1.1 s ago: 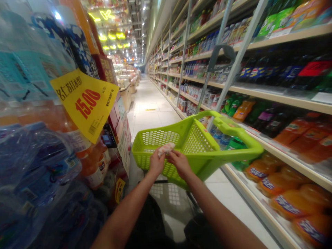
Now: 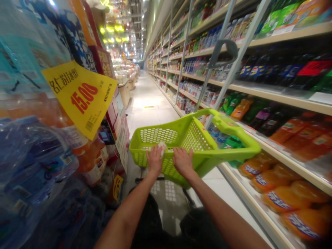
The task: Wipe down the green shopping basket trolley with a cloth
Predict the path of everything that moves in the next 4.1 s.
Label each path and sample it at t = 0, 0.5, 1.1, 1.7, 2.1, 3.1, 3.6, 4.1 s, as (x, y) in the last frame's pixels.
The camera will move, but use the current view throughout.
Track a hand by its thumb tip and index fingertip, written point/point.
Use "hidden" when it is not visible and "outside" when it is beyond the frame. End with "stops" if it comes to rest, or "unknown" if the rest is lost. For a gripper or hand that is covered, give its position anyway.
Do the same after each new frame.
small white cloth: (161, 147) (146, 146) (141, 146) (139, 145) (149, 146) (147, 144) (169, 148) (160, 155)
left hand: (184, 153)/(187, 144) (170, 152)/(173, 143) (167, 152)/(168, 143) (163, 151)/(165, 142) (174, 151)/(177, 143) (171, 152)/(174, 143) (194, 154)/(194, 145) (187, 163)/(185, 147)
right hand: (201, 151)/(199, 144) (202, 151)/(200, 144) (203, 151)/(200, 144) (203, 152)/(201, 144) (203, 152)/(201, 144) (203, 152)/(202, 144) (195, 150)/(194, 143) (190, 153)/(186, 149)

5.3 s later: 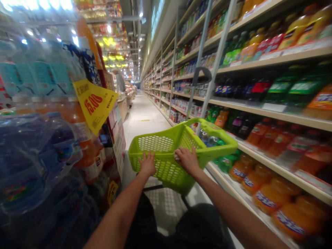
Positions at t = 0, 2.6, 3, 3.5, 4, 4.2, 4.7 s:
small white cloth: (177, 156) hidden (196, 148) (213, 148) (188, 148) (202, 147) (192, 147)
left hand: (180, 166)/(181, 150) (215, 173)/(219, 161) (174, 168)/(174, 152) stops

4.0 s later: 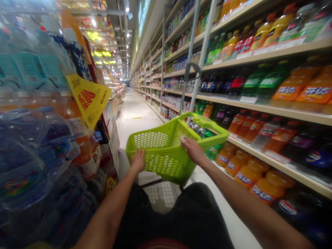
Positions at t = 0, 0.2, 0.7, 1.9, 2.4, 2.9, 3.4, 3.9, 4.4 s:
green shopping trolley: (170, 147) (169, 147) (171, 148) hidden (170, 146) (171, 147) (174, 147) stops
small white cloth: (184, 140) (196, 138) (187, 139) (174, 141) (179, 139) (181, 139) (176, 140) (175, 141) (171, 142)
right hand: (212, 142)/(207, 139) (221, 141)/(216, 135) (216, 143)/(210, 137) (204, 146)/(199, 138) (209, 145)/(203, 136) (210, 145)/(203, 136) (203, 144)/(197, 137) (201, 145)/(196, 137) (199, 143)/(194, 137)

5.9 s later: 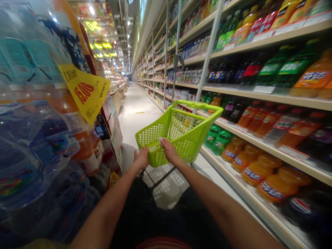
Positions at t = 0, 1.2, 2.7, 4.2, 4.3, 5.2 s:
green shopping trolley: (174, 136) (173, 135) (169, 138) (155, 136) stops
small white cloth: (161, 141) (161, 161) (167, 144) (172, 144) (171, 144) (159, 146)
left hand: (175, 158)/(175, 144) (173, 157)/(181, 145) (181, 162)/(180, 147) (176, 158)/(176, 145) stops
right hand: (191, 142)/(186, 137) (190, 166)/(183, 160) (197, 147)/(190, 139) (199, 145)/(195, 139) (197, 145)/(192, 139) (189, 148)/(183, 142)

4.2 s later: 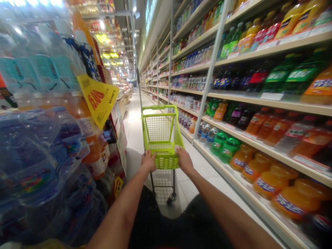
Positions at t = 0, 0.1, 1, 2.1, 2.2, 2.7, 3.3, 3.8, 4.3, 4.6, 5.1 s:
green shopping trolley: (161, 141) (161, 141) (162, 141) (170, 139) (170, 138) (172, 137) (170, 138) (167, 138) (169, 137) (170, 134) (173, 129)
small white cloth: (177, 149) (177, 149) (165, 150) (155, 148) (157, 148) (162, 146) (184, 148) (175, 147) (172, 148) (178, 143) (185, 137)
left hand: (182, 163)/(182, 150) (181, 163)/(182, 149) (181, 163)/(180, 150) (181, 162)/(182, 149) (180, 164)/(181, 150) (184, 161)/(184, 148) (185, 161)/(187, 148) (181, 163)/(182, 148) (181, 162)/(183, 148) (182, 158)/(184, 145) (183, 149)/(185, 139)
right hand: (205, 151)/(201, 145) (203, 151)/(198, 144) (195, 154)/(188, 148) (184, 154)/(180, 149) (186, 154)/(181, 150) (190, 153)/(186, 148) (211, 151)/(207, 146) (205, 151)/(200, 145) (201, 153)/(194, 146) (205, 148)/(201, 142) (209, 141)/(206, 136)

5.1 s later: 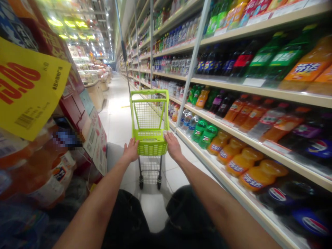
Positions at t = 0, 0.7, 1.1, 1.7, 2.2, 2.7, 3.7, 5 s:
small white cloth: (167, 134) (139, 149) (140, 148) (149, 145) (157, 148) (165, 149) (169, 153) (138, 150)
left hand: (165, 150)/(166, 137) (161, 145)/(165, 135) (156, 153)/(161, 139) (164, 162)/(168, 148) (170, 162)/(175, 150) (178, 164)/(183, 152) (180, 162)/(187, 150) (158, 163)/(161, 149)
right hand: (193, 137)/(189, 131) (168, 151)/(163, 149) (172, 152)/(166, 148) (181, 153)/(174, 148) (189, 157)/(181, 152) (197, 158)/(190, 152) (199, 159)/(194, 150) (171, 155)/(164, 150)

